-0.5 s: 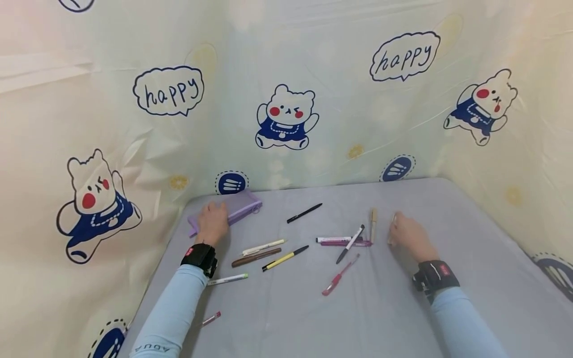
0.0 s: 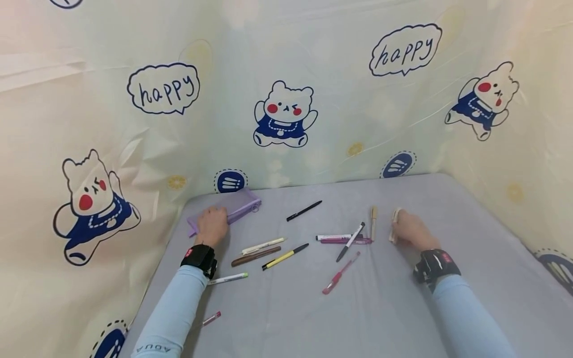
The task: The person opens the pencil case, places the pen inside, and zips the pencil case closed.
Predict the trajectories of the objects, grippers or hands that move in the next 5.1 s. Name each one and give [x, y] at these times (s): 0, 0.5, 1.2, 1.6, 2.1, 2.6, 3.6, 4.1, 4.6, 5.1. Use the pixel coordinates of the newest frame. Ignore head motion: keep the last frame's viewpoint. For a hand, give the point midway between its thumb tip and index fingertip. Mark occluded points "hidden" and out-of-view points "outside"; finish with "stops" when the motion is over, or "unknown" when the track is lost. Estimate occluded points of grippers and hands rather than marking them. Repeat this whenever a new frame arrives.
pale pink pen: [396, 231] [397, 230] [399, 229] [399, 225] [387, 222] [366, 214] [329, 215] [290, 218] [265, 219] [251, 219]

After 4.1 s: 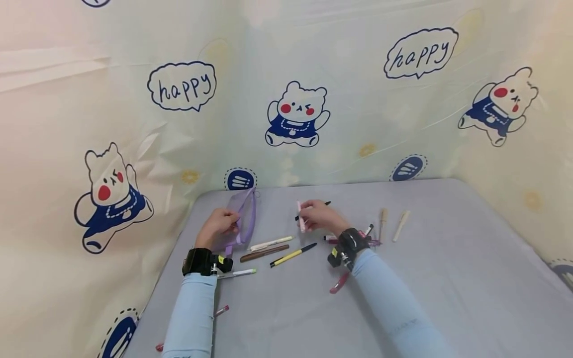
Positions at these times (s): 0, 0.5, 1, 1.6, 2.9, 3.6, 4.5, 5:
pale pink pen: [301, 217] [275, 217] [261, 216] [251, 217] hidden hidden hidden hidden
right hand: [292, 212] [267, 212] [252, 215] [244, 216] [236, 228] [224, 267] [208, 307] [202, 323]

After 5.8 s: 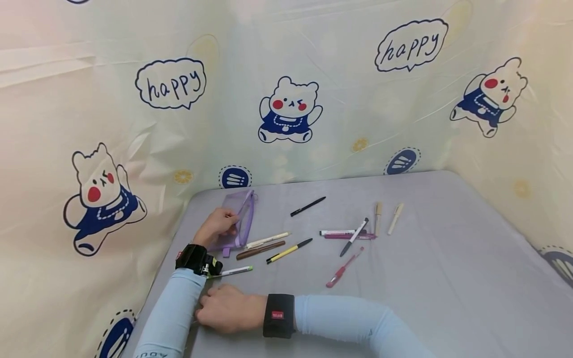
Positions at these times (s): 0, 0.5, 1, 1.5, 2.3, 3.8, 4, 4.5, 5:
red gel pen: [197, 321] [208, 312] [224, 298] [236, 281] [256, 240] [251, 222] [250, 220] [247, 217] hidden
right hand: [198, 323] [208, 311] [226, 300] [238, 285] [253, 249] [244, 227] [242, 225] [239, 221] [238, 223]

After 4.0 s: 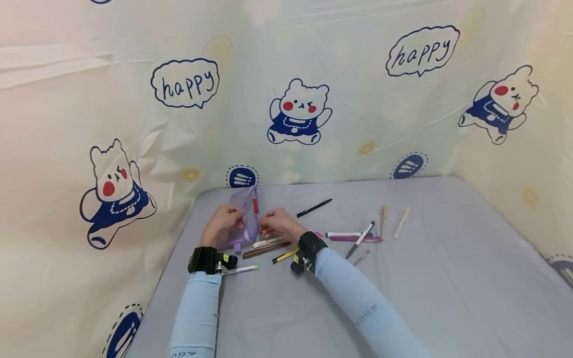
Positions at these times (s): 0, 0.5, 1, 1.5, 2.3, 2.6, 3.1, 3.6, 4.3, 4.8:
white pen with green cap: [232, 271] [232, 271] [232, 271] [232, 271] [232, 271] [232, 271] [233, 273] [237, 276] [255, 254] [272, 229]
right hand: [250, 224] [246, 220] [245, 222] [240, 235] [235, 264] [237, 273] [237, 274] [244, 273] [267, 254] [278, 236]

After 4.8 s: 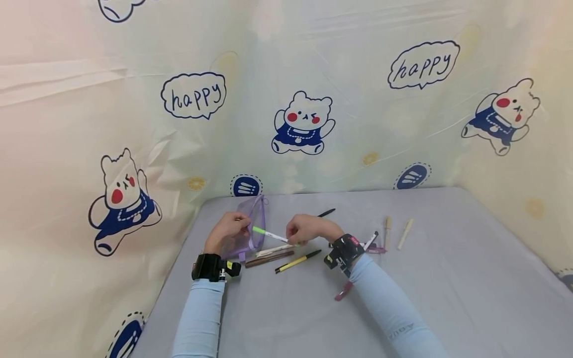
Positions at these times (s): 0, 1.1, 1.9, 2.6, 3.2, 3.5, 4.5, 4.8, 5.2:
white pen with green cap: [276, 237] [270, 223] hidden hidden hidden hidden hidden hidden hidden
cream white pen: [277, 250] [277, 250] [277, 250] [277, 250] [277, 250] [266, 249] [273, 243] [278, 240] [277, 235]
right hand: [282, 244] [265, 233] [255, 233] [264, 237] [265, 246] [266, 250] [273, 244] [278, 240] [278, 237]

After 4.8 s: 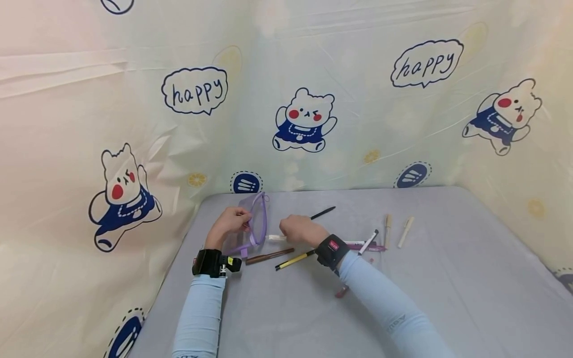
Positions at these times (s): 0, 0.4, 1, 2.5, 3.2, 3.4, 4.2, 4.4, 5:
cream white pen: [286, 239] [287, 234] [281, 231] [259, 220] hidden hidden hidden hidden hidden
right hand: [279, 238] [278, 235] [271, 231] [250, 217] [255, 226] [258, 230] [257, 252] [257, 253] [260, 259]

